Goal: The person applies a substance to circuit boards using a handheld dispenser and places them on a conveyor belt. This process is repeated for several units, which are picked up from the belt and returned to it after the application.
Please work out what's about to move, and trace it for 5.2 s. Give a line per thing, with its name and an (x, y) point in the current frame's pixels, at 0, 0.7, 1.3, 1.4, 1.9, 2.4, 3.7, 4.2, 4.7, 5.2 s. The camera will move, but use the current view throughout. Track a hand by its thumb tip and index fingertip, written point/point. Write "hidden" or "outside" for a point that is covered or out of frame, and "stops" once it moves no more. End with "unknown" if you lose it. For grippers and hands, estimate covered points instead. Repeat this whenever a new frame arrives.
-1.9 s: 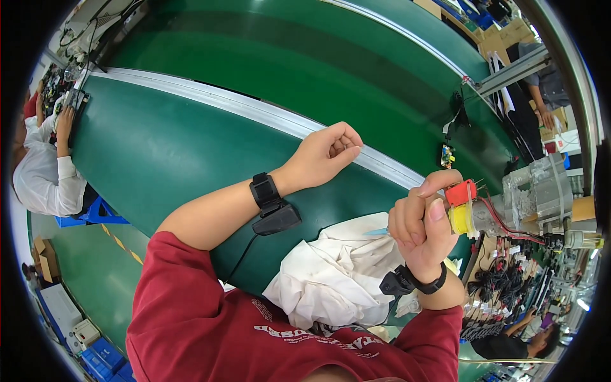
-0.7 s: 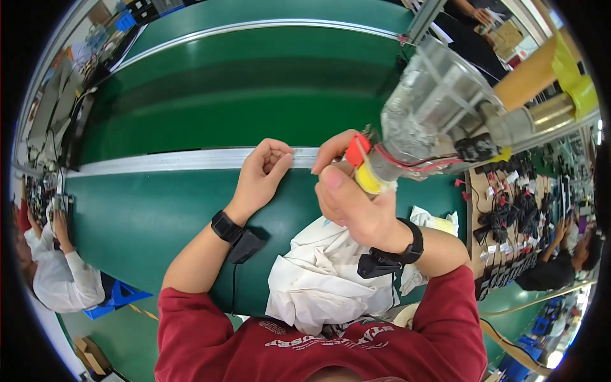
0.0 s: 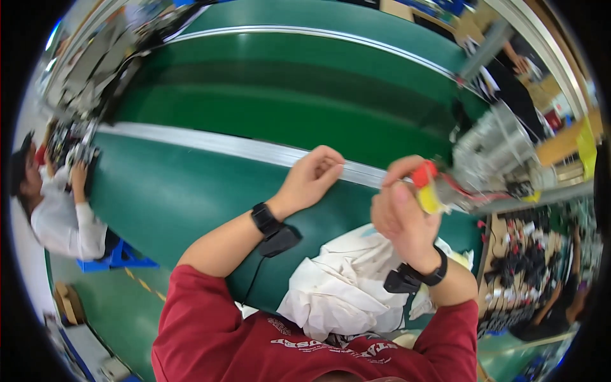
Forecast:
glue dispenser with blue nozzle and red switch: (434, 196) (431, 208) (401, 185) (397, 183) (401, 176) (402, 177) (448, 191) (449, 194) (447, 198) (438, 192)
left hand: (342, 169)/(342, 164) (343, 175)/(344, 170) (335, 170)/(333, 142) (337, 171)/(329, 136) (327, 175)/(320, 143) (337, 172)/(340, 153) (349, 178)/(348, 172) (350, 177)/(350, 171) (351, 179)/(351, 173) (342, 177)/(342, 171)
right hand: (398, 185)/(389, 181) (405, 192)/(394, 188) (382, 182)/(379, 169) (379, 180)/(378, 167) (384, 174)/(386, 163) (381, 173)/(382, 159) (427, 175)/(414, 169) (430, 176)/(419, 171) (428, 181)/(417, 176) (413, 178)/(404, 168)

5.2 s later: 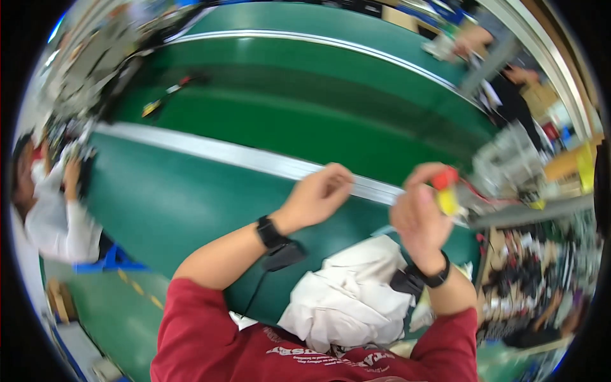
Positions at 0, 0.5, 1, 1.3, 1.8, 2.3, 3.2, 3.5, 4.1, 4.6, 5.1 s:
glue dispenser with blue nozzle and red switch: (450, 200) (423, 187) (418, 179) (419, 177) (420, 179) (418, 182) (422, 184) (423, 184) (422, 185) (456, 188) (463, 181)
left hand: (348, 189)/(348, 182) (340, 184)/(343, 173) (330, 179)/(330, 164) (328, 180)/(330, 164) (328, 180)/(328, 165) (328, 182)/(329, 167) (332, 183)/(334, 167) (333, 185)/(337, 158) (337, 186)/(341, 167) (349, 189)/(349, 182) (247, 99)/(249, 95)
right hand: (422, 185)/(413, 175) (405, 178)/(407, 170) (405, 171)/(405, 170) stops

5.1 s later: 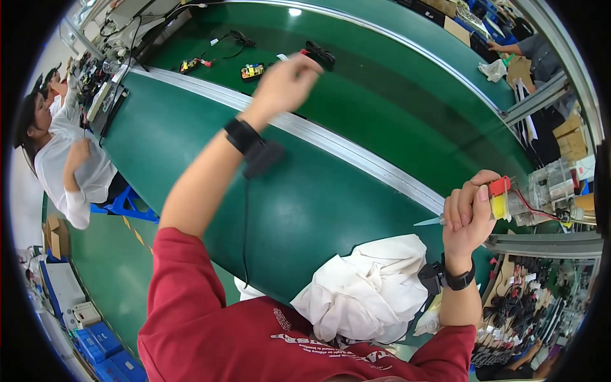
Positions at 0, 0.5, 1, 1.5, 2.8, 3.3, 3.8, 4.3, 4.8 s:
glue dispenser with blue nozzle and red switch: (500, 205) (502, 206) (499, 207) (503, 206) (487, 222) (479, 223) (497, 218) (508, 233) (497, 231)
circuit board in black case with cable: (252, 72) (261, 77) (363, 152) (387, 215) (394, 259) (394, 260) (390, 253) (389, 241) (388, 241)
left hand: (314, 77)/(316, 73) (263, 77)/(258, 75) (367, 143)/(372, 146) (396, 216)/(395, 211) (403, 265)/(408, 247) (403, 265)/(408, 249) (398, 256)/(404, 241) (398, 241)/(404, 229) (399, 241)/(405, 228)
right hand: (486, 185)/(475, 177) (485, 187)/(475, 179) (485, 186)/(472, 178) (485, 184)/(473, 176) (486, 198)/(466, 205) (475, 204)/(462, 217) (499, 203)/(466, 165) (499, 223)/(482, 219) (494, 215)/(476, 218)

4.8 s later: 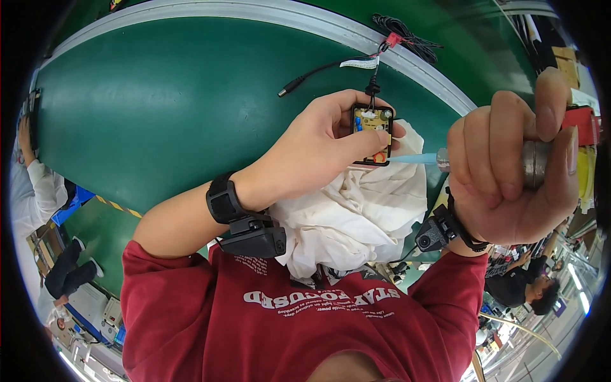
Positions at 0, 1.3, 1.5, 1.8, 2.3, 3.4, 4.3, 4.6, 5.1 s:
glue dispenser with blue nozzle and red switch: (583, 170) (577, 208) (575, 205) (575, 192) (574, 195) (575, 199) (549, 193) (542, 183) (549, 170)
circuit board in black case with cable: (371, 135) (376, 150) (375, 151) (371, 144) (379, 149) (386, 152) hidden (497, 4) (477, 32)
left hand: (389, 135)/(394, 114) (395, 151)/(393, 128) (394, 151)/(391, 129) (388, 151)/(381, 127) (397, 151)/(384, 128) (400, 148)/(392, 131) (561, 49)/(550, 32) (460, 5)/outside outside
right hand: (578, 134)/(549, 126) (576, 187)/(540, 154) (574, 187)/(536, 154) (573, 172)/(530, 141) (582, 160)/(526, 125) (577, 175)/(538, 129) (548, 163)/(518, 112) (541, 158)/(505, 103) (538, 133)/(506, 89)

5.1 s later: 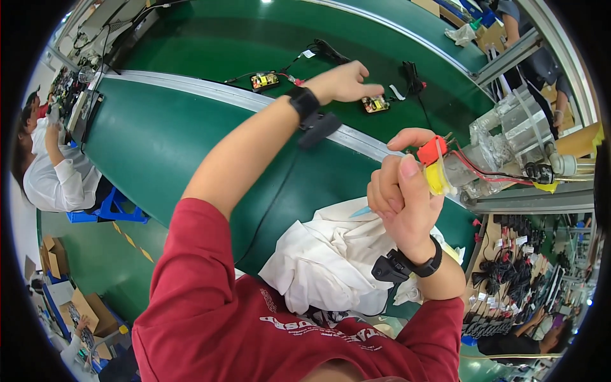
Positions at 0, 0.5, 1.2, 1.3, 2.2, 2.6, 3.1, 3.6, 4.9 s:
glue dispenser with blue nozzle and red switch: (438, 178) (433, 170) (448, 177) (449, 174) (462, 144) (443, 151) (438, 152) (442, 143) (438, 168)
circuit board in black case with cable: (264, 81) (264, 81) (289, 86) (288, 88) (354, 217) (352, 222) (353, 224) (349, 218) (344, 209)
left hand: (377, 88)/(362, 79) (256, 68)/(257, 66) (292, 84)/(286, 78) (293, 88)/(288, 80) (364, 218)/(370, 206) (362, 220)/(368, 210) (361, 223)/(369, 211) (358, 218)/(364, 209) (355, 206)/(358, 198)
right hand: (410, 157)/(392, 144) (406, 146)/(387, 138) (423, 154)/(402, 147) unknown

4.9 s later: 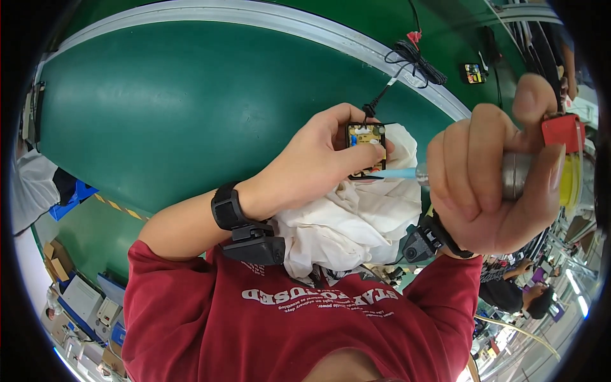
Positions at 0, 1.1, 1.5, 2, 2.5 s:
glue dispenser with blue nozzle and red switch: (568, 180) (569, 176) (545, 172) (516, 150) (520, 148)
circuit board in black case with cable: (366, 150) (367, 153) (407, 79) outside (395, 11)
left hand: (383, 148)/(382, 133) (385, 153)/(378, 138) (424, 87)/(426, 77) (449, 8)/(440, 0) outside
right hand: (567, 154)/(525, 99) (568, 153)/(519, 56) (535, 130)/(488, 76) (504, 111)/(471, 75) (501, 110)/(468, 78)

